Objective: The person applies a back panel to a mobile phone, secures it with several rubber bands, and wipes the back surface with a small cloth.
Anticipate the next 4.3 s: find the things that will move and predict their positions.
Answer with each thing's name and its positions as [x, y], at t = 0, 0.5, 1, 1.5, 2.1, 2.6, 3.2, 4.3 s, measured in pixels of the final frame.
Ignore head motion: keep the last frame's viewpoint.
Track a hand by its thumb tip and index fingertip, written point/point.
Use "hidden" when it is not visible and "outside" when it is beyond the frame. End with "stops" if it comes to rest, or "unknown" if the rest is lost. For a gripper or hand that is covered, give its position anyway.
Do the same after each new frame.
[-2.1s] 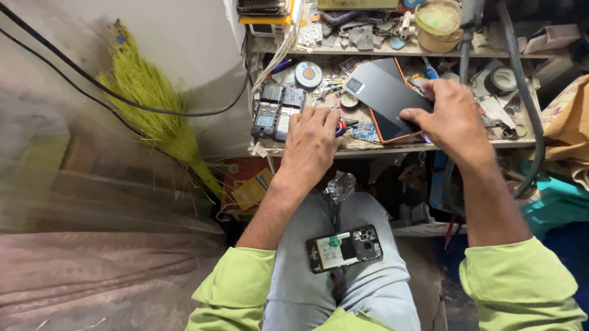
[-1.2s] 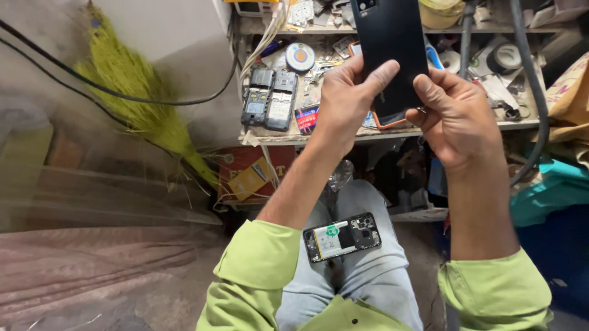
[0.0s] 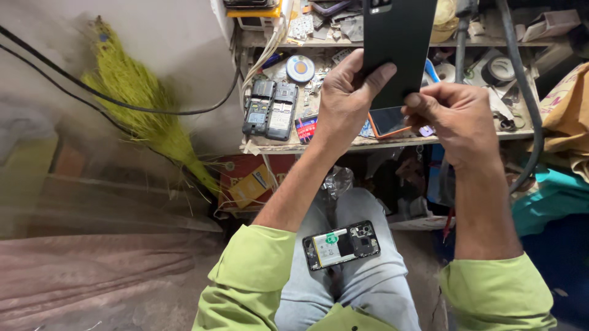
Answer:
dark grey phone back panel: [398, 46] [384, 173] [369, 204] [346, 251] [360, 238] [357, 242] [337, 213] [331, 282]
left hand: [392, 67]/[397, 53] [361, 174]/[369, 156] [314, 191]/[321, 184] [332, 227]/[335, 217] [242, 199]/[242, 181] [291, 228]/[292, 220] [301, 233]/[296, 222] [304, 316]/[296, 272]
right hand: [410, 95]/[407, 96] [403, 178]/[412, 153] [394, 208]/[398, 193] [379, 249]/[368, 229] [389, 240]/[387, 218] [385, 244]/[380, 220] [385, 212]/[377, 207] [366, 290]/[366, 297]

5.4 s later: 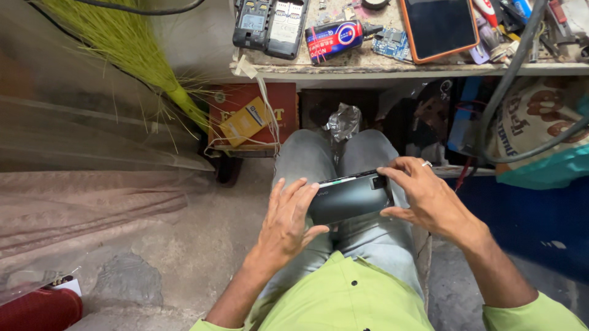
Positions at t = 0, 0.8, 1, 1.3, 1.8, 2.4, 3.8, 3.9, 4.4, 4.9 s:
dark grey phone back panel: [350, 199] [350, 197] [350, 197] [350, 198] [349, 198] [349, 196] [366, 216] [369, 215] [368, 223] [370, 215]
black smartphone body: [350, 193] [350, 193] [350, 193] [350, 193] [350, 193] [349, 196] [365, 217] [367, 216] [364, 224] [368, 216]
left hand: [326, 230]/[315, 185] [324, 228]/[315, 181] [325, 229]/[315, 181] [324, 229]/[315, 181] [324, 229]/[314, 180] [323, 231]/[311, 175] [356, 219]/[354, 212] [359, 219]/[357, 215] [360, 221]/[361, 220] [337, 216]/[320, 184]
right hand: [384, 215]/[381, 167] [382, 215]/[382, 170] [382, 215]/[382, 171] [382, 216]/[381, 171] [381, 216]/[381, 171] [382, 219]/[384, 167] [390, 191]/[387, 167] [395, 186]/[393, 158] [391, 191]/[388, 161] [398, 181]/[388, 156]

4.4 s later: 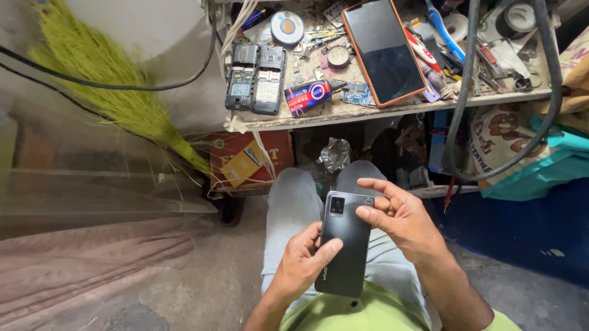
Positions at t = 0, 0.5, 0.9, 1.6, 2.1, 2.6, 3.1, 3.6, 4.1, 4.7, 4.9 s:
dark grey phone back panel: [345, 244] [347, 236] [348, 225] [352, 223] [353, 224] [347, 220] [336, 213] [333, 214] [332, 217] [333, 224] [333, 224]
black smartphone body: [345, 244] [346, 236] [347, 226] [351, 223] [352, 225] [347, 220] [336, 212] [333, 213] [332, 216] [332, 224] [332, 224]
left hand: [337, 243]/[339, 240] [302, 244]/[287, 218] [307, 233]/[291, 206] [312, 224]/[296, 194] [354, 218]/[349, 198] [343, 206]/[348, 203] [329, 199]/[333, 199] [328, 204]/[332, 198] [324, 201]/[326, 193] [323, 209]/[325, 199] [324, 209]/[324, 197]
right hand: [363, 212]/[359, 184] [367, 203]/[358, 181] [369, 193]/[361, 169] [371, 189]/[365, 162] [373, 191]/[368, 160] [383, 198]/[365, 187] [353, 234]/[349, 235] [346, 240]/[349, 242] [352, 239]/[346, 241] [350, 243]/[355, 249] [352, 243]/[354, 247]

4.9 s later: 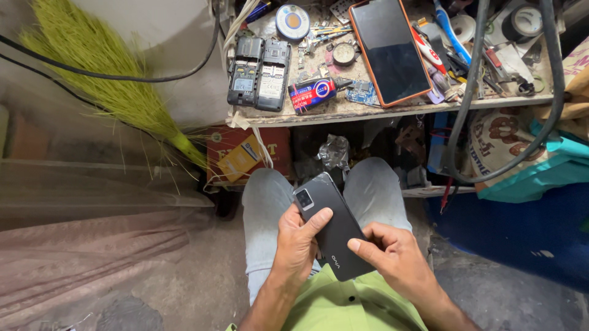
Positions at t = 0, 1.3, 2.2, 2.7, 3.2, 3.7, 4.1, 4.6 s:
dark grey phone back panel: [334, 226] [329, 225] [324, 234] [315, 228] [288, 222] [267, 219] [324, 223] [329, 229]
black smartphone body: [334, 226] [329, 225] [324, 234] [315, 228] [288, 222] [267, 219] [324, 223] [329, 229]
left hand: [326, 211]/[326, 198] [326, 214]/[328, 208] [321, 220]/[325, 209] [316, 220]/[319, 210] [289, 219]/[291, 211] [259, 206]/[268, 196] [324, 209]/[326, 204] [333, 211]/[333, 205]
right hand: [353, 245]/[354, 250] [355, 246]/[351, 247] [347, 251]/[354, 253] [345, 254]/[344, 256] [490, 197]/[476, 195] outside outside [352, 180]/[343, 168]

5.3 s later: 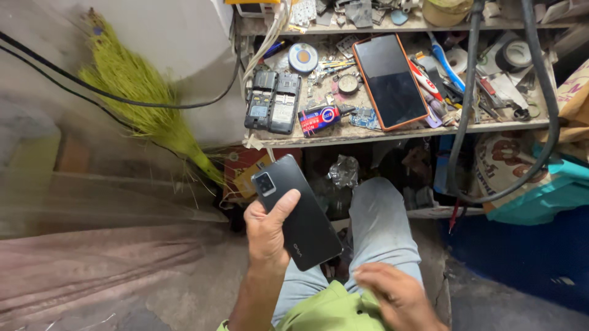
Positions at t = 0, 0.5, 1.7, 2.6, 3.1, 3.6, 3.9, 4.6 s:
dark grey phone back panel: [297, 212] [310, 213] [310, 209] [296, 204] [309, 217] [314, 275] [316, 273] [304, 256]
black smartphone body: [297, 212] [310, 213] [310, 209] [296, 204] [309, 217] [314, 275] [316, 273] [304, 256]
small beige cloth: hidden [363, 251] [357, 223] [354, 236] [357, 240] [361, 243] [367, 241] [356, 243]
left hand: [294, 195]/[291, 186] [308, 196]/[303, 187] [309, 192]/[308, 187] [291, 185]/[286, 176] [303, 207]/[296, 197] [329, 263]/[328, 243] [342, 247]/[339, 244] [322, 227]/[322, 228]
right hand: [363, 286]/[357, 275] [361, 248]/[349, 245] [357, 226]/[353, 213] [360, 247]/[351, 232] [346, 234]/[338, 229] [346, 256]/[345, 256] [361, 251]/[353, 241] [365, 251]/[357, 243]

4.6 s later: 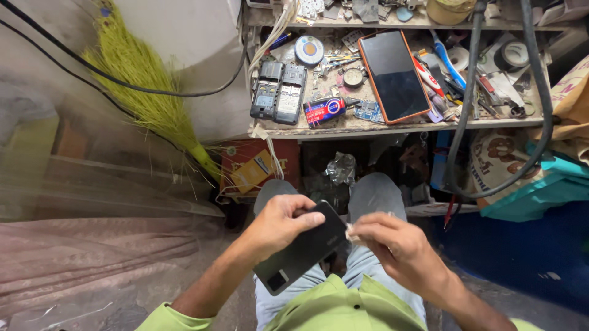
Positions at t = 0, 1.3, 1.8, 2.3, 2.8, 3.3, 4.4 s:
dark grey phone back panel: [302, 247] [298, 197] [306, 214] [316, 221] [325, 242] [317, 255] [361, 246]
black smartphone body: [302, 247] [298, 197] [306, 214] [316, 221] [325, 242] [317, 255] [361, 246]
small beige cloth: [353, 234] [377, 225] [490, 78] [438, 71] [355, 151] hidden hidden
left hand: [320, 219]/[319, 220] [284, 161]/[289, 163] [292, 178]/[296, 176] [309, 185]/[309, 182] [327, 200]/[332, 202] [326, 216]/[331, 218] [358, 255]/[346, 248]
right hand: [362, 242]/[355, 233] [388, 227]/[381, 215] [490, 80]/[495, 69] [448, 57]/[458, 55] [395, 126]/[405, 87] [355, 235]/[344, 213] [453, 161]/[454, 147]

